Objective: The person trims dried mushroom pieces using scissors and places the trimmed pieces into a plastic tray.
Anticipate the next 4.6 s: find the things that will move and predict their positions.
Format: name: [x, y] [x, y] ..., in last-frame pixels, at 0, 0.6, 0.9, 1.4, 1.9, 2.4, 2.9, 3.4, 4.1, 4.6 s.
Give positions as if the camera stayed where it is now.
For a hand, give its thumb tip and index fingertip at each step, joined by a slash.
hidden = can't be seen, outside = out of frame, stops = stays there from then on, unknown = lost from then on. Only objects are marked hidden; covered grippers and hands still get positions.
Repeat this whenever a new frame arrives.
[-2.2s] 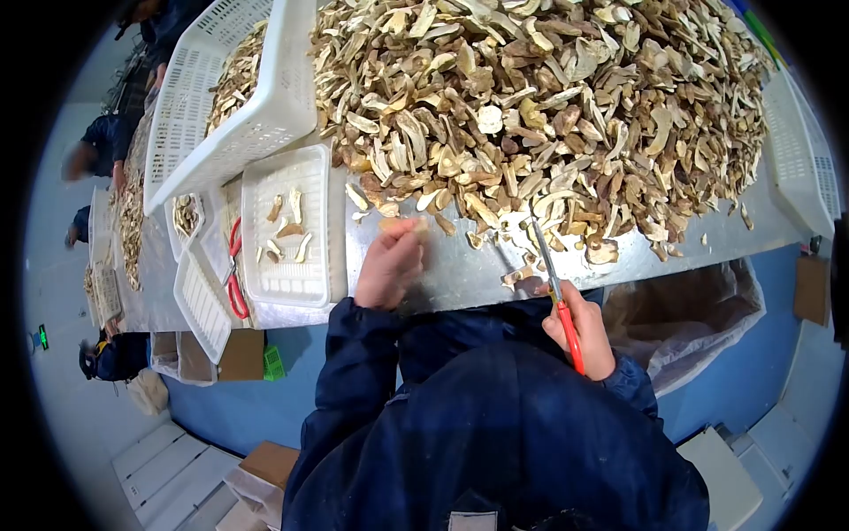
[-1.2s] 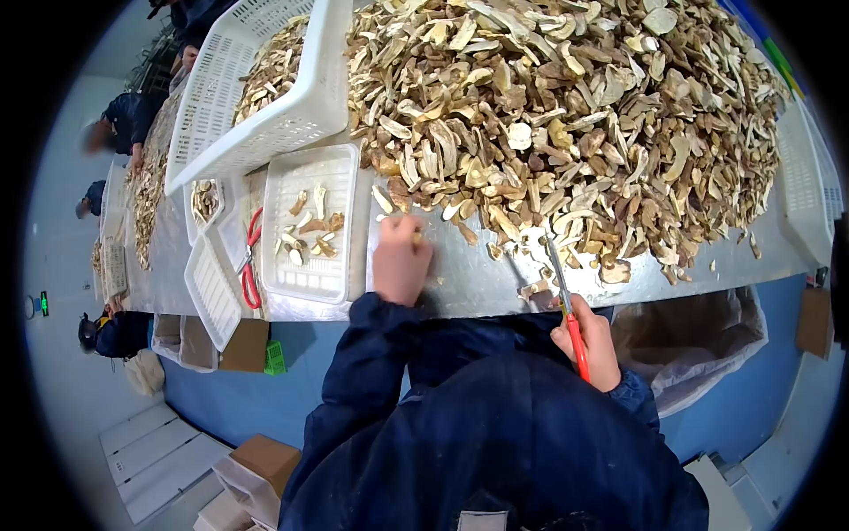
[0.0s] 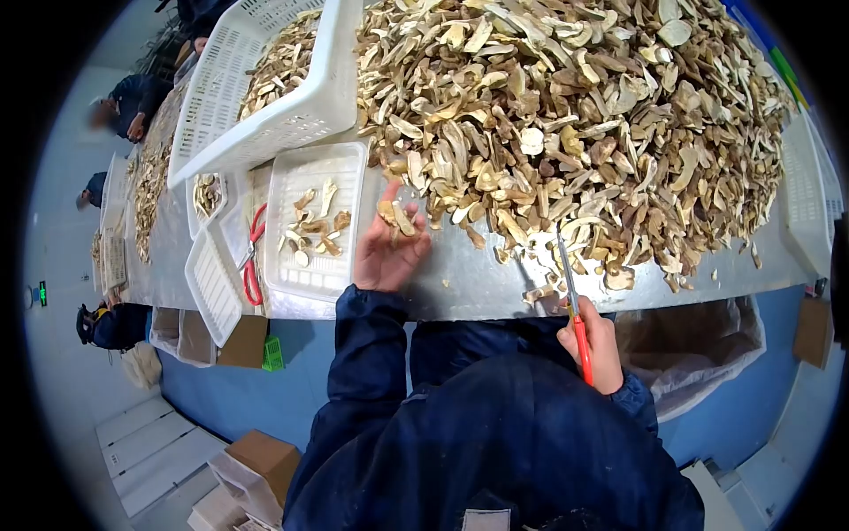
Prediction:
red-handled scissors: [573, 303] [571, 304] [578, 303] [575, 303] [571, 304] [555, 315] [554, 318] [541, 324] [531, 322] [521, 328]
few tan dried mushroom pieces: [394, 216] [326, 226] hidden hidden hidden hidden hidden hidden hidden hidden
few pale dried mushroom pieces: hidden hidden [434, 206] [440, 229] [443, 249] [483, 294] [491, 291] [490, 288] [472, 290] [456, 296]
left hand: [377, 223]/[397, 187] [417, 219]/[402, 202] [439, 220]/[430, 203] [415, 223]/[457, 194] [434, 239]/[468, 209] [479, 308]/[528, 278] [501, 295]/[513, 290] [500, 295]/[508, 304] [480, 295]/[490, 303] [452, 306]/[464, 313]
right hand: [553, 330]/[567, 303] [551, 334]/[567, 303] [557, 334]/[574, 303] [553, 333]/[570, 303] [549, 337]/[568, 302] [548, 356]/[572, 293] [543, 351]/[570, 306] [525, 352]/[552, 309] [516, 356]/[538, 317] [509, 361]/[536, 332]

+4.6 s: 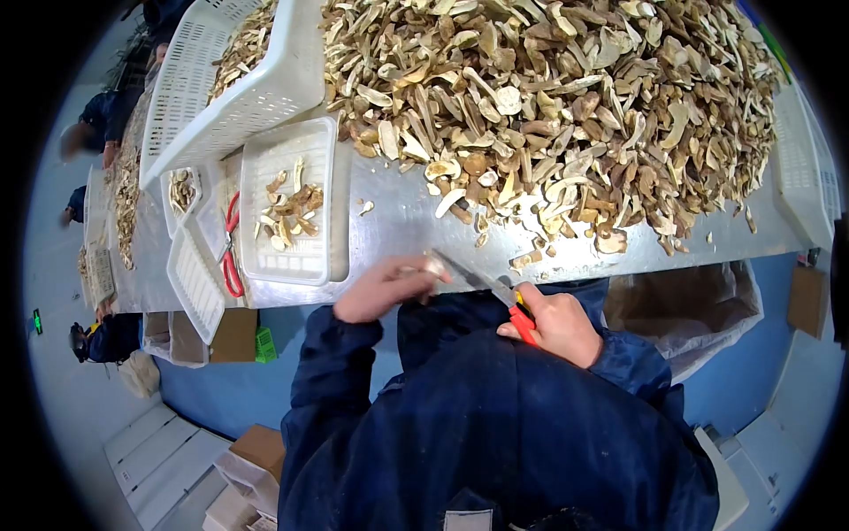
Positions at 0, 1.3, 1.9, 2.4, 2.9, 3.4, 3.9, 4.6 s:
red-handled scissors: [509, 297] [536, 281] [512, 292] [552, 283] [552, 277] [555, 270] [543, 287] [536, 282]
yellowish dried mushroom slice: [442, 170] [489, 209] [459, 250] hidden hidden hidden hidden hidden
long dried mushroom slice: hidden hidden hidden hidden hidden [431, 199] [458, 217] [486, 213]
left hand: [433, 278]/[446, 285] [471, 225]/[474, 206] [453, 255]/[456, 244] [473, 207]/[470, 199] [481, 214]/[470, 203] [424, 209]/[439, 215] [459, 226]/[458, 197] [481, 228]/[485, 199]
right hand: [499, 333]/[526, 301] [517, 316]/[538, 266] [499, 327]/[524, 299] [534, 320]/[550, 283] [533, 312]/[550, 277] [536, 306]/[553, 268] [528, 326]/[539, 292] [519, 310]/[550, 293]

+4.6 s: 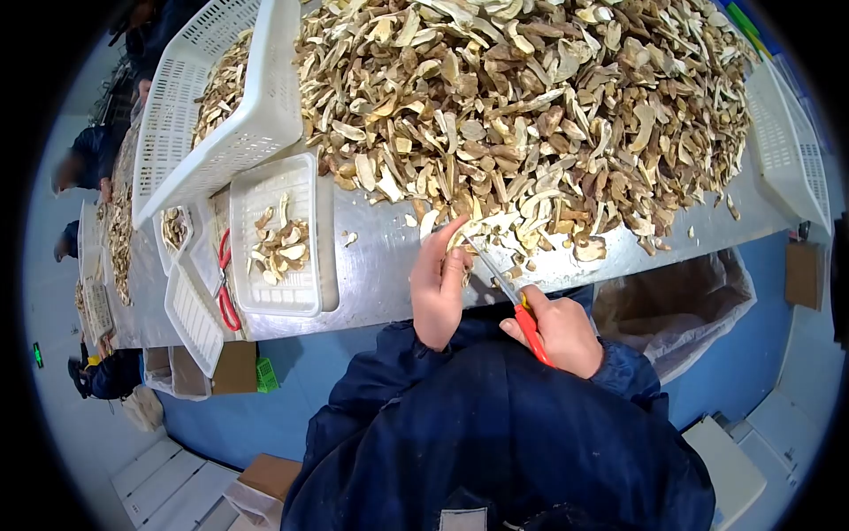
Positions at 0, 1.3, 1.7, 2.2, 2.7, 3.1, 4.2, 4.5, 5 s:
red-handled scissors: [515, 297] [515, 290] [511, 301] [517, 293] [523, 289] [512, 297] [534, 288] [537, 285] [545, 280]
small dark mushroom piece: [434, 293] [434, 293] [434, 293] [434, 293] [434, 293] [434, 293] [434, 293] [425, 270] [255, 259]
left hand: [457, 252]/[459, 223] [445, 253]/[450, 214] [450, 254]/[457, 216] [450, 252]/[459, 213] [449, 255]/[451, 212] [446, 254]/[445, 209] [426, 283]/[411, 249] [426, 273]/[416, 249] [261, 263]/[254, 251]
right hand: [501, 326]/[531, 307] [504, 319]/[532, 295] [502, 324]/[533, 299] [506, 322]/[533, 299] [502, 317]/[532, 296] [495, 326]/[526, 303] [516, 316]/[538, 309] [521, 313]/[541, 305] [527, 309]/[545, 297]

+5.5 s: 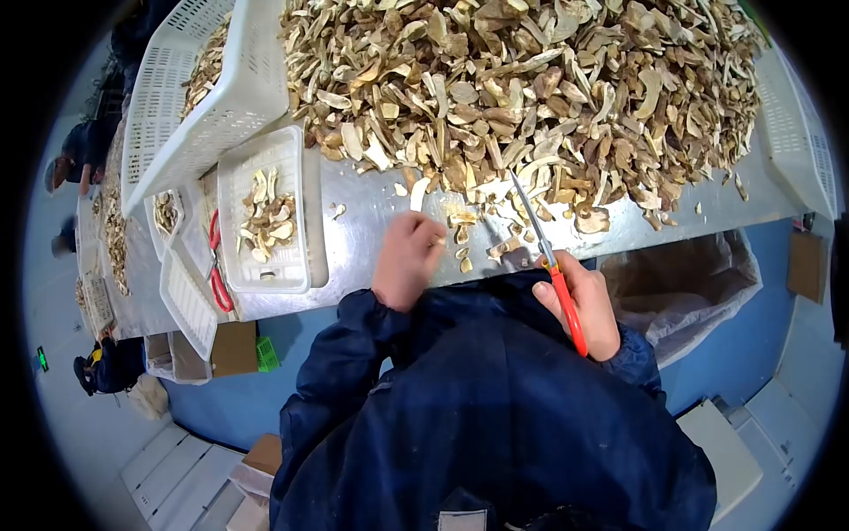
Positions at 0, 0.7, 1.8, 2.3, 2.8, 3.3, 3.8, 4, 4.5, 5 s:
red-handled scissors: [549, 258] [533, 269] [594, 252] [602, 248] [587, 250] [578, 246] [584, 245] [576, 249] [575, 252] [578, 236]
small brown mushroom scraps: [439, 240] [429, 238] [505, 248] hidden hidden hidden hidden hidden hidden hidden
curved white mushroom slice: [419, 194] [419, 194] [419, 194] [419, 194] [419, 194] [414, 198] [408, 203] [397, 222] hidden hidden
left hand: [436, 244]/[441, 228] [430, 237]/[444, 232] [504, 254]/[499, 245] [284, 219]/[281, 214] [408, 207]/[396, 193] [377, 188]/[381, 188] [401, 201]/[410, 208] [377, 208]/[409, 214] [434, 193]/[422, 188] [274, 210]/[257, 204]
right hand: [529, 286]/[550, 273] [516, 306]/[540, 255] [567, 279]/[585, 247] [575, 273]/[594, 248] [560, 280]/[580, 251] [552, 276]/[571, 246] [556, 274]/[577, 244] [548, 279]/[568, 247] [548, 284]/[568, 249] [554, 268]/[573, 241]

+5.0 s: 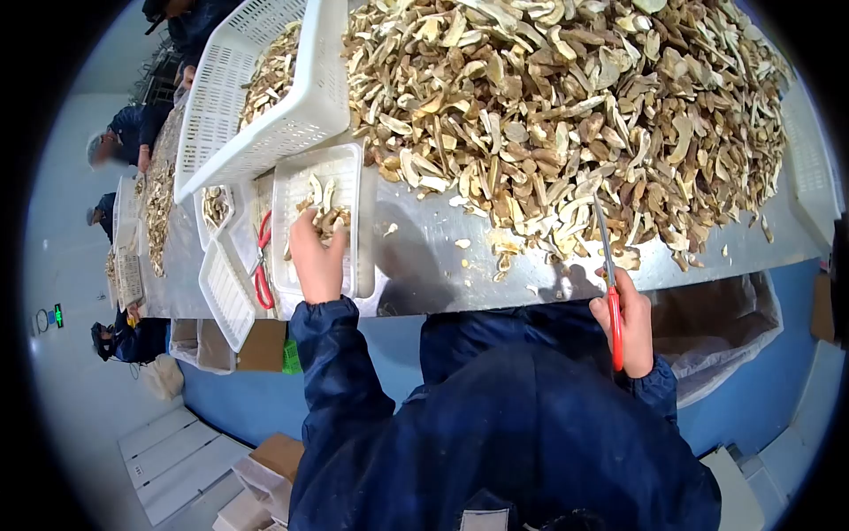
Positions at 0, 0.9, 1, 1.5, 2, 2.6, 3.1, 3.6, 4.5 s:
red-handled scissors: [609, 272] [609, 279] [610, 279] [548, 294] [528, 305] [558, 294] [567, 287] [557, 294] [538, 295]
small pale mushroom piece: hidden [431, 197] [434, 203] [473, 246] [476, 274] hidden hidden hidden hidden
broad white mushroom slice: hidden hidden hidden [458, 199] [458, 199] [461, 203] [453, 203] [482, 247] [382, 261]
left hand: [332, 220]/[316, 212] [444, 201]/[428, 180] [445, 211]/[431, 189] [475, 256]/[473, 239] [484, 274]/[485, 274] [447, 210]/[463, 188] [446, 216]/[455, 203] [479, 244]/[483, 245] [373, 247]/[378, 223]
right hand: [585, 300]/[604, 277] [583, 305]/[603, 279] [583, 304]/[604, 279] [534, 335]/[554, 281] [516, 341]/[537, 299] [539, 329]/[559, 295] [546, 321]/[566, 286] [542, 332]/[562, 282] [524, 331]/[542, 296]

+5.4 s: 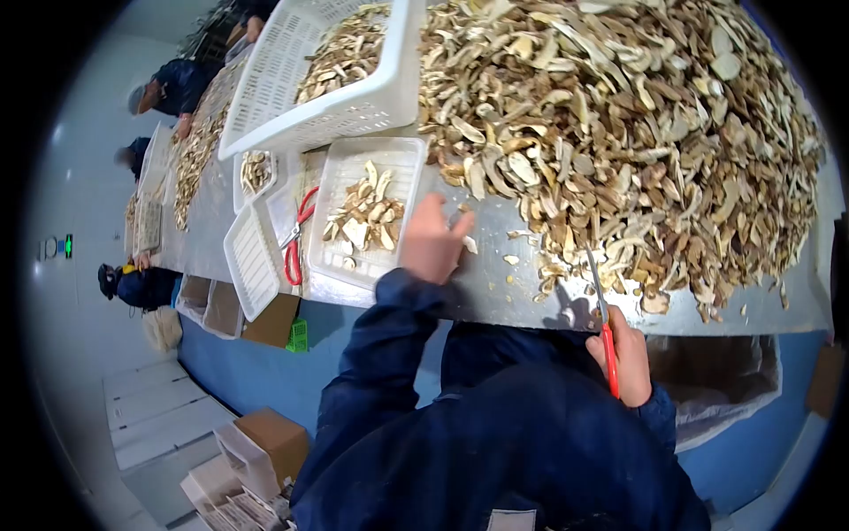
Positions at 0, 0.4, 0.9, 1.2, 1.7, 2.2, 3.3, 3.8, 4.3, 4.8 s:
red-handled scissors: [604, 312] [596, 316] [568, 320] [559, 322] [575, 318] [588, 314] [587, 314] [588, 315] [592, 316] [562, 321]
small cream mushroom piece: [479, 226] [478, 221] [527, 274] [523, 282] hidden hidden hidden hidden hidden hidden
few brown dried mushroom slices: hidden hidden hidden hidden hidden [466, 211] [393, 220] [364, 204] [377, 205] [377, 205]
left hand: [468, 217]/[445, 202] [481, 228]/[488, 208] [521, 270]/[521, 265] [515, 279]/[519, 276] [479, 182]/[455, 174] [472, 215]/[474, 214] [370, 204]/[399, 195] [373, 201]/[355, 179] [493, 242]/[487, 226] [488, 260]/[486, 246]
right hand: [583, 340]/[601, 308] [574, 346]/[595, 312] [551, 354]/[575, 310] [540, 355]/[565, 326] [554, 348]/[580, 326] [566, 342]/[591, 316] [566, 343]/[590, 317] [566, 343]/[591, 318] [569, 344]/[592, 316] [543, 356]/[566, 313]

